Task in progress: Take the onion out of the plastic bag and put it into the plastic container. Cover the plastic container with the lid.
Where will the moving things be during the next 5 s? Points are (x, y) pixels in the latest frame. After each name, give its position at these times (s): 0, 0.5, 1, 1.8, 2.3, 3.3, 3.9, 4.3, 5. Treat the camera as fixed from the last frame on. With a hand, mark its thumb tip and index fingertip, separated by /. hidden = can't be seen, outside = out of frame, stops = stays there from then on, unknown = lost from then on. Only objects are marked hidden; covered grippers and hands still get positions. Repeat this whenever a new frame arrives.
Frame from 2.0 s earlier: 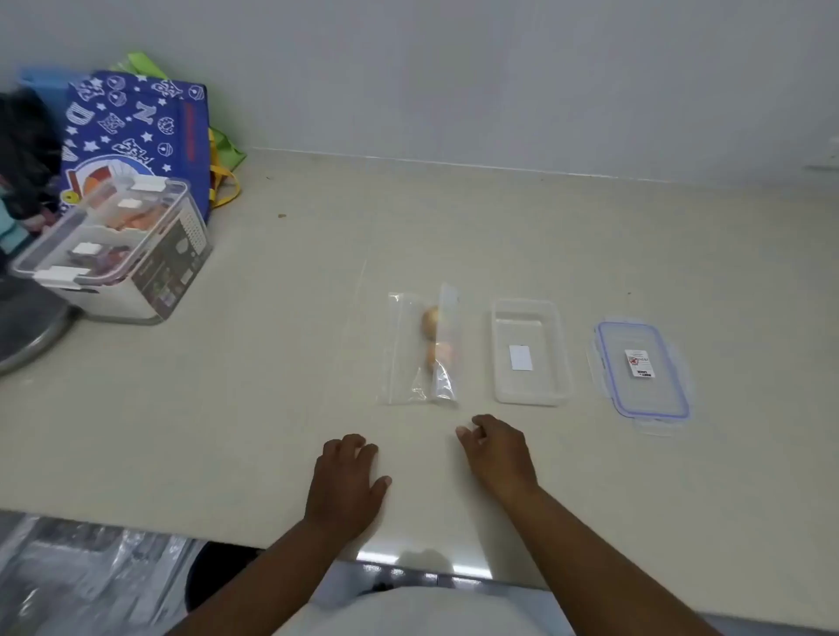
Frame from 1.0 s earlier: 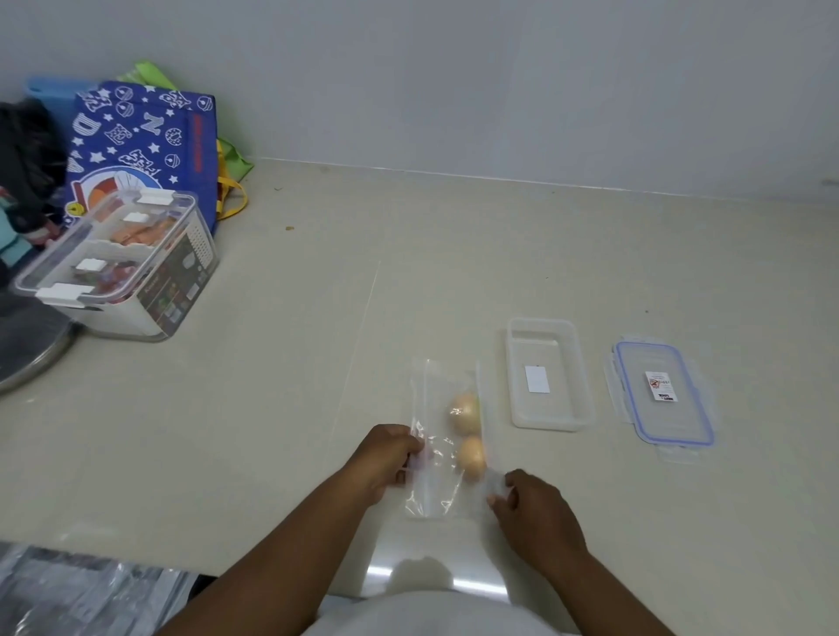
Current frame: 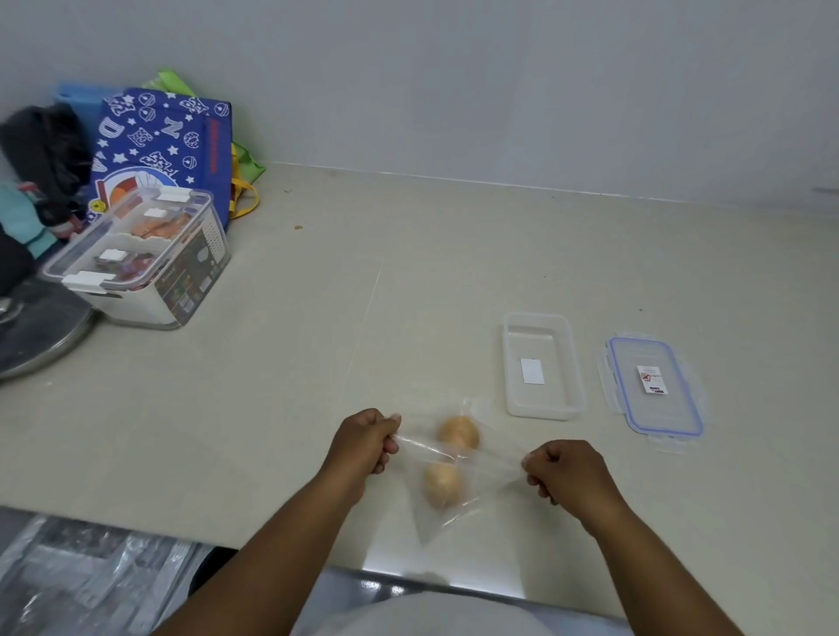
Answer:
clear plastic bag: (452, 467) (447, 474) (452, 465) (460, 457) (453, 470) (467, 443) (429, 438) (395, 446) (391, 412)
yellow onion: (443, 484) (454, 475) (487, 418) (539, 378) (546, 396) stops
yellow onion: (459, 435) (458, 433) (462, 432) (466, 430) (493, 401) (531, 361) (542, 363) stops
left hand: (398, 418)/(384, 435) (438, 433)/(424, 456) (431, 423)/(418, 434) (439, 418)/(428, 428) (436, 413)/(428, 434) (437, 400)/(431, 423) (404, 394)/(405, 413) (358, 456)/(345, 431) (365, 436)/(360, 397)
right hand: (530, 464)/(527, 477) (467, 484)/(448, 465) (477, 444)/(467, 390) (521, 372)/(530, 347) (466, 446)/(457, 428) (532, 370)/(536, 348) (447, 462)/(442, 420) (416, 463)/(425, 420) (407, 431)/(425, 389)

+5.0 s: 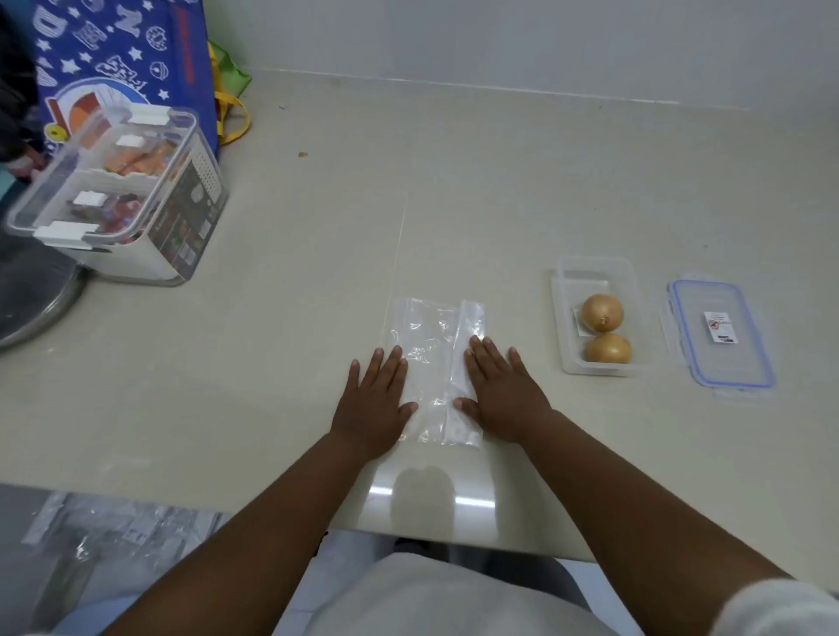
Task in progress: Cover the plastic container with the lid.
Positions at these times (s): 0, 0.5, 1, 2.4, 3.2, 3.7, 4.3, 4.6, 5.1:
yellow onion: (608, 350) (608, 350) (608, 350) (608, 350) (608, 350) (608, 350) (629, 388) (625, 378) (632, 382)
yellow onion: (602, 313) (602, 313) (602, 313) (602, 313) (602, 313) (602, 313) (571, 387) (576, 376) (583, 373)
small clear plastic container: (599, 316) (599, 316) (599, 316) (599, 316) (599, 316) (599, 316) (589, 383) stops
clear lid with blue rim: (721, 333) (721, 333) (728, 334) (598, 313) (596, 314) (598, 313) (589, 375) stops
left hand: (411, 400)/(400, 357) (521, 381)/(512, 356) (720, 350)/(689, 334) (586, 310)/(547, 302) (583, 312)/(559, 313) (582, 314)/(570, 314) (549, 363)/(507, 349) (546, 374)/(506, 351) (545, 382)/(519, 380)
right hand: (457, 394)/(472, 346) (567, 443)/(579, 405) (772, 357)/(785, 350) (638, 311)/(656, 308) (626, 316)/(641, 321) (628, 315)/(638, 322) (610, 346)/(589, 332) (658, 359)/(666, 351) (659, 391)/(682, 403)

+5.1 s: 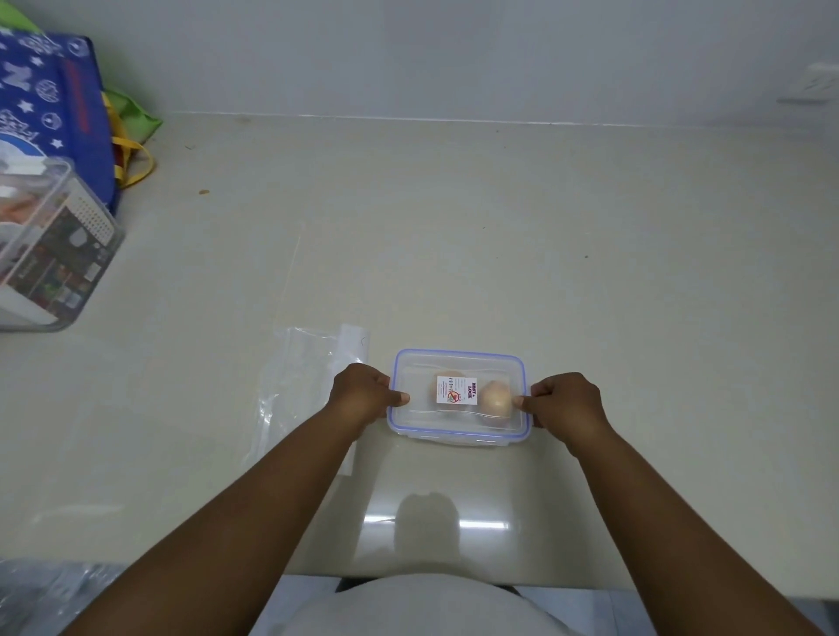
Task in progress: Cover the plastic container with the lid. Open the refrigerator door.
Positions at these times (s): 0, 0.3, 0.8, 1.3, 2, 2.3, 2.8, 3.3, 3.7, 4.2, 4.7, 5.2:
left hand: (407, 402)/(386, 401) (409, 400)/(390, 400) (408, 399)/(390, 399) (404, 398)/(382, 380) outside outside outside outside unknown
right hand: (518, 403)/(542, 413) (517, 404)/(535, 413) (517, 400)/(527, 411) (537, 411)/(546, 405) outside unknown

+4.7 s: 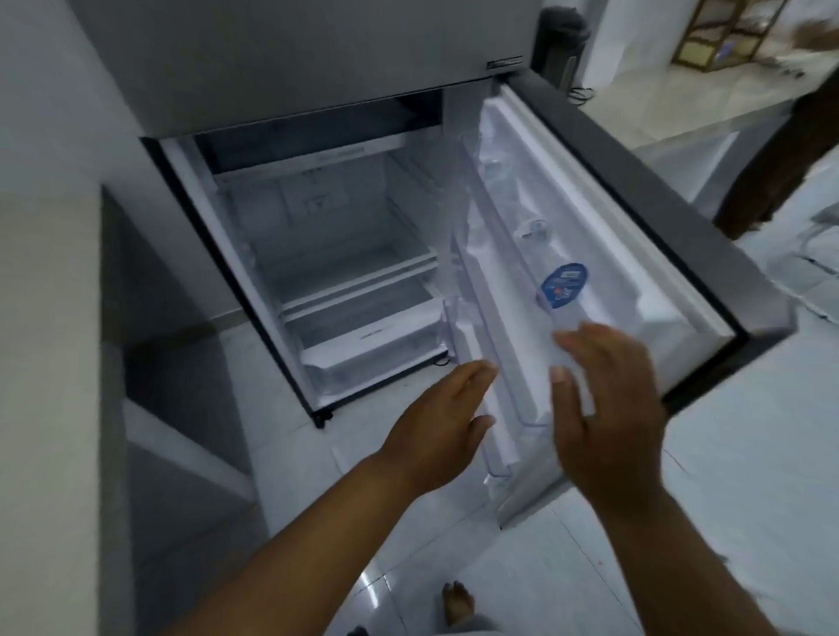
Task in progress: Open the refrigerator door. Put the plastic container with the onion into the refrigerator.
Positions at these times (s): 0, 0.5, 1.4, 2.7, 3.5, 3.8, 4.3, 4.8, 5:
yellow onion: outside outside outside (359, 297) (342, 259) stops
yellow onion: outside outside outside (337, 299) (329, 264) stops
small clear plastic container: outside outside outside (353, 320) (330, 267) stops
clear lid with blue rim: outside outside outside (352, 317) (328, 261) stops
grey lower refrigerator door: (577, 282) (577, 282) (577, 282) (577, 282) (577, 282) (577, 282) (577, 282) (577, 282) (581, 266)
left hand: (493, 412)/(492, 360) outside outside (324, 331)/(316, 321) (308, 279)/(296, 276) (307, 277)/(293, 282) (361, 343)/(356, 335) (537, 341)/(535, 349) (576, 326)/(566, 349)
right hand: (571, 362)/(569, 335) (101, 602)/(97, 602) outside (377, 305)/(379, 305) (352, 256)/(360, 263) (355, 258)/(366, 264) (411, 348)/(419, 342) (673, 424)/(688, 416) (687, 397)/(704, 378)

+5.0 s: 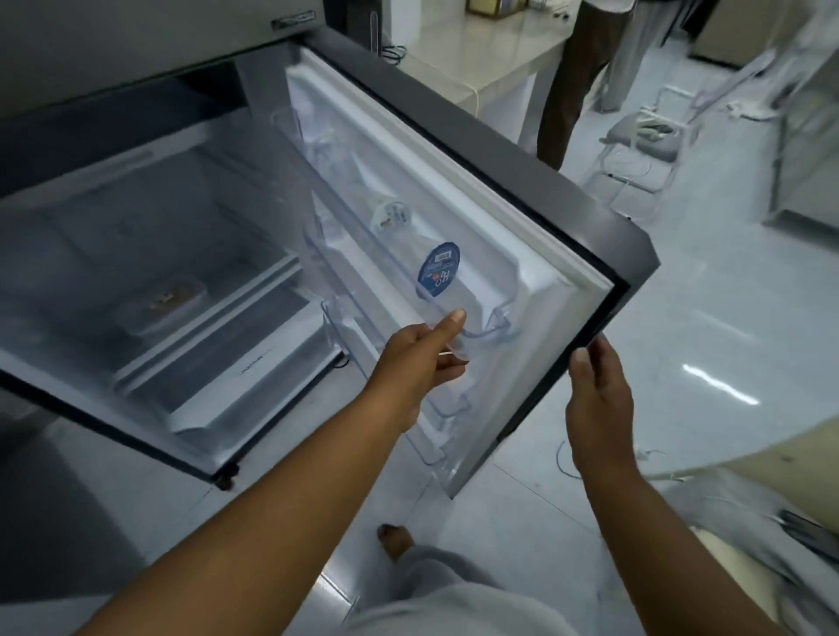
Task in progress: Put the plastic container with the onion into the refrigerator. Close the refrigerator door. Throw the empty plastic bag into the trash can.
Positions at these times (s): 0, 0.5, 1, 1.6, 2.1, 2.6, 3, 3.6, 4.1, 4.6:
grey lower refrigerator door: (446, 262) (394, 277) (239, 286) (182, 253) (113, 242) outside hidden hidden hidden hidden
left hand: (460, 317)/(457, 338) (314, 351)/(322, 359) outside/(27, 424) outside outside outside outside outside outside outside
right hand: (577, 352)/(584, 327) (468, 432)/(469, 398) (84, 387)/(89, 303) outside outside outside outside outside outside outside

